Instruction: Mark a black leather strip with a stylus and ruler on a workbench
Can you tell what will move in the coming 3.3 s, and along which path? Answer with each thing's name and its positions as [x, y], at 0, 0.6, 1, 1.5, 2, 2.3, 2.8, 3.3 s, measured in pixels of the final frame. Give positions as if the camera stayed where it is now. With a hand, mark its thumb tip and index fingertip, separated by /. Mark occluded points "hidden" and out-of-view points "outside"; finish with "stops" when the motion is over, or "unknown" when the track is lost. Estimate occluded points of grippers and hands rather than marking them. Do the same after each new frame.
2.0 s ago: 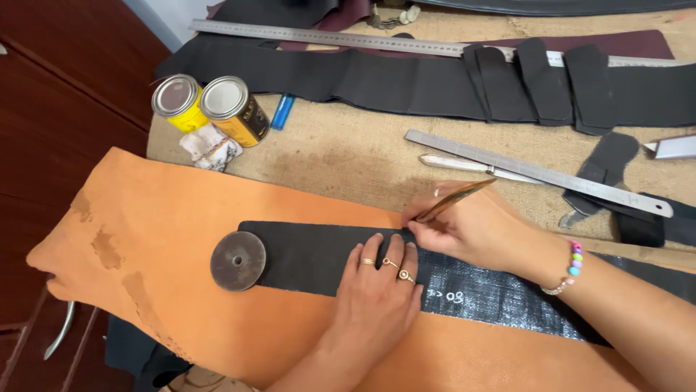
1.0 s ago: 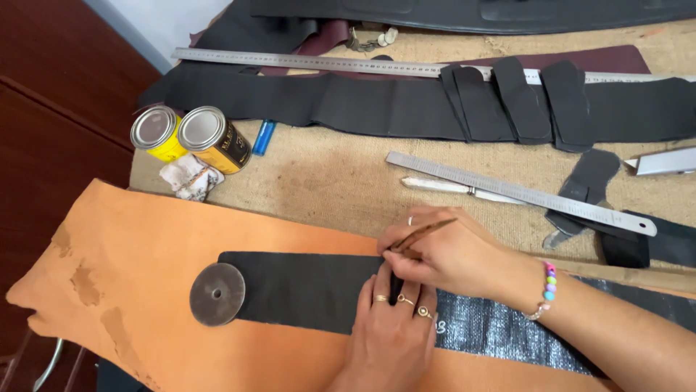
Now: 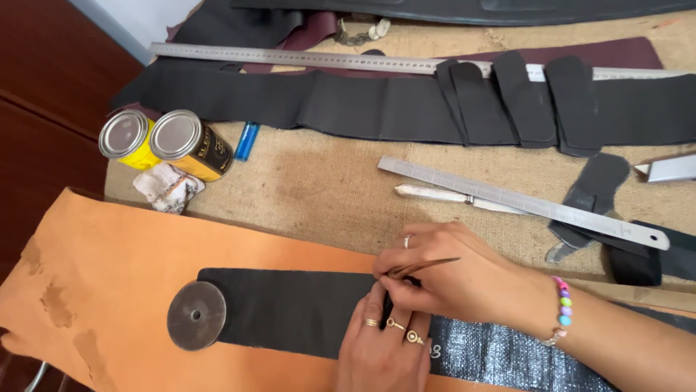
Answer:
slim dark brown stylus: [420, 267] [422, 268] [426, 272] [456, 266] [444, 270] [460, 245] [396, 236] [411, 254]
left hand: [426, 335]/[426, 289] [423, 321]/[428, 288] [423, 323]/[428, 287] [445, 334]/[453, 309] [450, 334]/[475, 332] [464, 337]/[497, 327] [462, 250]/[456, 273] [458, 240]/[450, 265]
right hand: [385, 276]/[383, 280] [395, 272]/[394, 280] [397, 277]/[393, 281] [419, 285]/[412, 282] [426, 268]/[425, 268] [436, 246]/[431, 246] [399, 221]/[407, 264] [412, 254]/[419, 277]

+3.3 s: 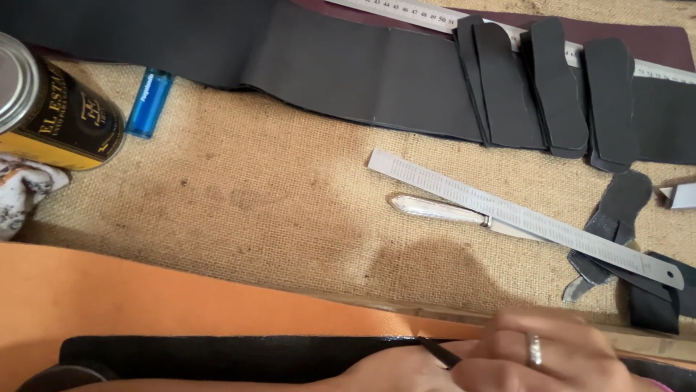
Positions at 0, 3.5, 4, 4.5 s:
slim dark brown stylus: [451, 360] hidden [520, 348] [582, 364]

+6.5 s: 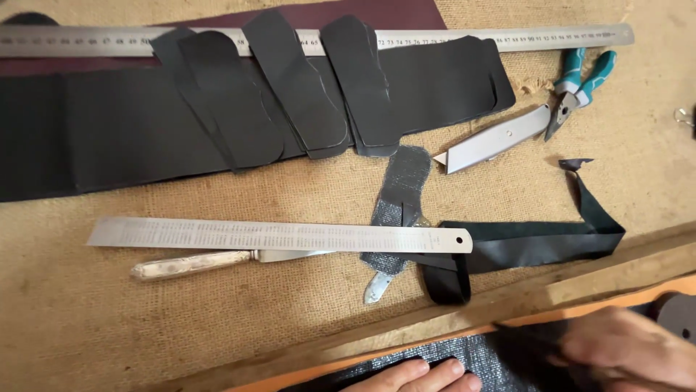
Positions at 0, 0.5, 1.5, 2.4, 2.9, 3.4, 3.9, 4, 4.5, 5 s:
slim dark brown stylus: [555, 353] [548, 374] outside [511, 386] [549, 382] [476, 390] outside outside [526, 380] outside
right hand: [602, 383]/[564, 345] outside/[536, 357] outside [490, 383]/[469, 368] [533, 375]/[499, 350] [452, 383]/[438, 376] outside/[435, 375] outside/[415, 383] [518, 378]/[482, 347] outside

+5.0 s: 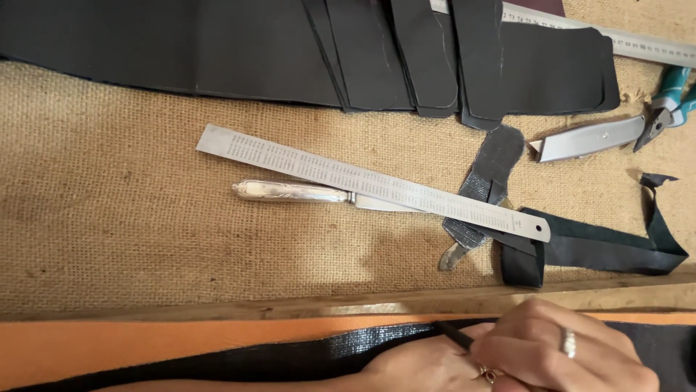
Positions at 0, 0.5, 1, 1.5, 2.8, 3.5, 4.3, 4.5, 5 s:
slim dark brown stylus: [478, 350] [548, 335] [581, 331] [520, 353] [468, 353] [491, 355] [446, 353] [411, 359] [477, 354]
left hand: [506, 332]/[477, 331] [478, 377]/[530, 363] outside/[500, 387] outside/[496, 374] outside/[497, 375] outside/[464, 376] [425, 387]/[466, 367] [419, 365]/[438, 336] outside/[461, 368]
right hand: [478, 337]/[472, 361] [558, 350]/[558, 364] [623, 361]/[578, 322] [533, 389]/[524, 363] [477, 378]/[473, 370] [523, 385]/[505, 366] [467, 382]/[463, 364] [424, 389]/[422, 374] [498, 373]/[479, 360]

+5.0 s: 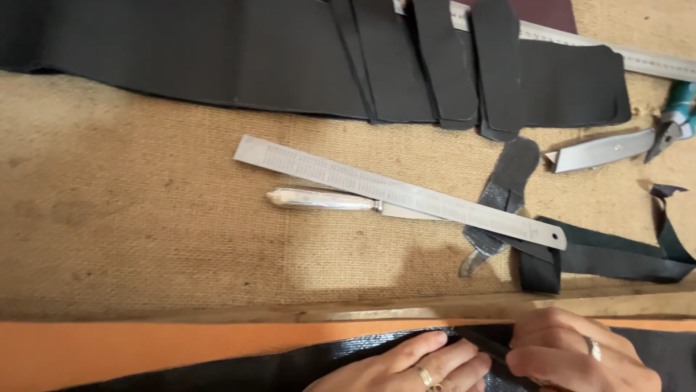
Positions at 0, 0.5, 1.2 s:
slim dark brown stylus: [506, 355] [594, 370] outside
right hand: [528, 373]/[506, 361] [604, 369]/[581, 359] outside

